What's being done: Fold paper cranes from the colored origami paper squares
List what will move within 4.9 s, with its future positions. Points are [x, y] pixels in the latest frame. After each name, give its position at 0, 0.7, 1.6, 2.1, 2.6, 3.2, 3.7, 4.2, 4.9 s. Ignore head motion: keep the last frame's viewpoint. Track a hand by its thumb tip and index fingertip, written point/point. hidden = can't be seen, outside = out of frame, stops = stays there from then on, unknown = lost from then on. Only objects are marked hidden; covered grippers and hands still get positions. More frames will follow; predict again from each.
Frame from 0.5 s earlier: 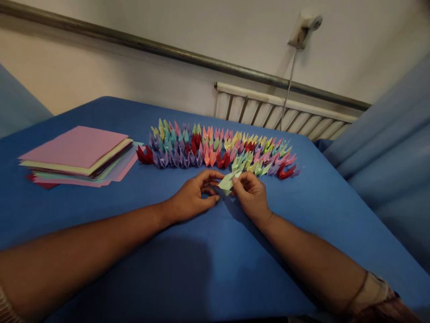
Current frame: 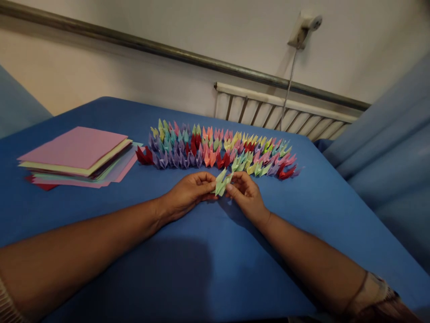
light green origami crane: [222, 183] [222, 182] [209, 175] [209, 179] [210, 182] [210, 187] [207, 187] [207, 186] [211, 186]
left hand: [220, 185]/[217, 186] [223, 187]/[217, 185] [211, 177]/[210, 172] [211, 180]/[211, 172] [211, 185]/[212, 177] [213, 189]/[212, 186] [210, 186]/[211, 185] [208, 183]/[210, 184] [211, 188]/[210, 185]
right hand: [227, 185]/[229, 181] [227, 182]/[227, 189] [217, 181]/[210, 178] [218, 186]/[210, 183] [221, 179]/[218, 178] [217, 184]/[210, 181] [215, 186]/[212, 184] [215, 187]/[211, 184] [221, 179]/[219, 180]

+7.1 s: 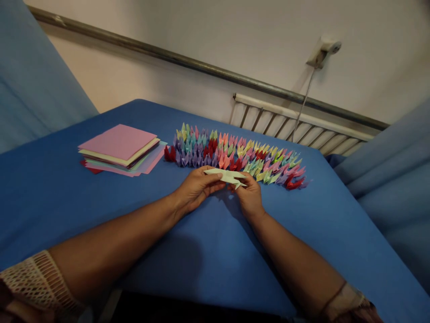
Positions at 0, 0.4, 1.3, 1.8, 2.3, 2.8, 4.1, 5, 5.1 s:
light green origami crane: [226, 176] [231, 177] [227, 188] [225, 193] [231, 195] [227, 193] [229, 183] [226, 187] [225, 189]
left hand: [226, 177]/[221, 172] [224, 181]/[225, 172] [232, 185]/[224, 191] [224, 172]/[222, 172] [219, 176]/[224, 177] [228, 177]/[223, 180] [230, 181]/[225, 178] [228, 179]/[223, 179] [227, 177]/[223, 179]
right hand: [229, 182]/[232, 177] [231, 178]/[234, 179] [230, 179]/[230, 184] [229, 182]/[229, 188] [229, 181]/[231, 189] [228, 184]/[229, 187] [231, 179]/[230, 185] [226, 182]/[229, 190] [225, 183]/[228, 191]

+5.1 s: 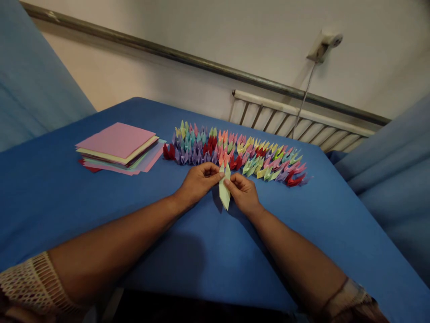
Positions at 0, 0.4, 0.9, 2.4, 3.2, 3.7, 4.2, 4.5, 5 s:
left hand: [227, 175]/[222, 176] [223, 170]/[220, 173] [222, 167]/[221, 172] [227, 177]/[219, 174] [227, 178]/[223, 175] [227, 179]/[221, 174] [228, 179]/[222, 176] [229, 179]/[224, 179] [229, 175]/[222, 180]
right hand: [224, 181]/[228, 188] [221, 183]/[225, 191] [220, 186]/[224, 193] [228, 178]/[231, 178] [229, 181]/[228, 178] [228, 178]/[229, 182] [229, 178]/[227, 185] [227, 179]/[229, 189] [225, 182]/[227, 192]

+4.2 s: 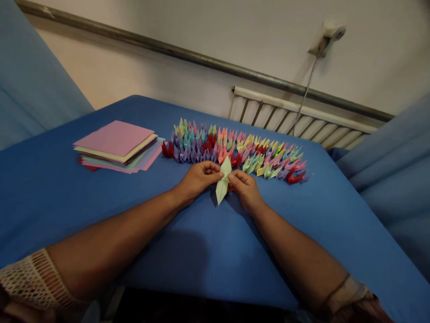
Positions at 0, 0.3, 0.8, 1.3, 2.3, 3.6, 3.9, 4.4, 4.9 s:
light green origami crane: [224, 179] [224, 183] [221, 185] [224, 179] [224, 178] [224, 170] [225, 173] [229, 171] [227, 171]
right hand: [228, 175]/[227, 182] [226, 176]/[228, 186] [224, 180]/[226, 189] [228, 174]/[231, 179] [228, 175]/[234, 175] [225, 176]/[228, 180] stops

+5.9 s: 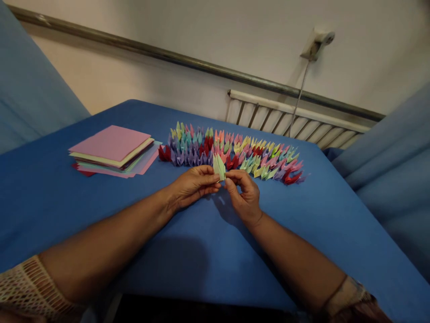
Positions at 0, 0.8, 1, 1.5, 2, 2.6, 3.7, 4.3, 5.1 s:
light green origami crane: [219, 168] [227, 173] [227, 173] [222, 174] [222, 172] [219, 174] [223, 179] [222, 179] [220, 176]
left hand: [221, 178]/[216, 175] [226, 177]/[225, 174] [228, 180]/[225, 176] [226, 181]/[221, 175] [222, 178]/[219, 178] [226, 180]/[222, 177] [226, 179]/[226, 178] [226, 176]/[223, 178] [222, 173]/[219, 175]

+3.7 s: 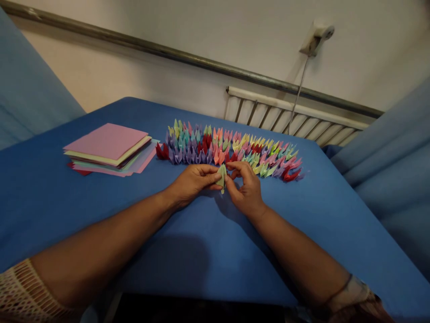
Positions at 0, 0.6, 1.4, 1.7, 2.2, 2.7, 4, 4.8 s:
right hand: [228, 178]/[226, 168] [227, 175]/[226, 179] [225, 177]/[225, 178] [225, 178]/[225, 177] [222, 176]/[223, 179] [223, 177]/[223, 180] [224, 178]/[224, 180] [225, 176]/[225, 176]

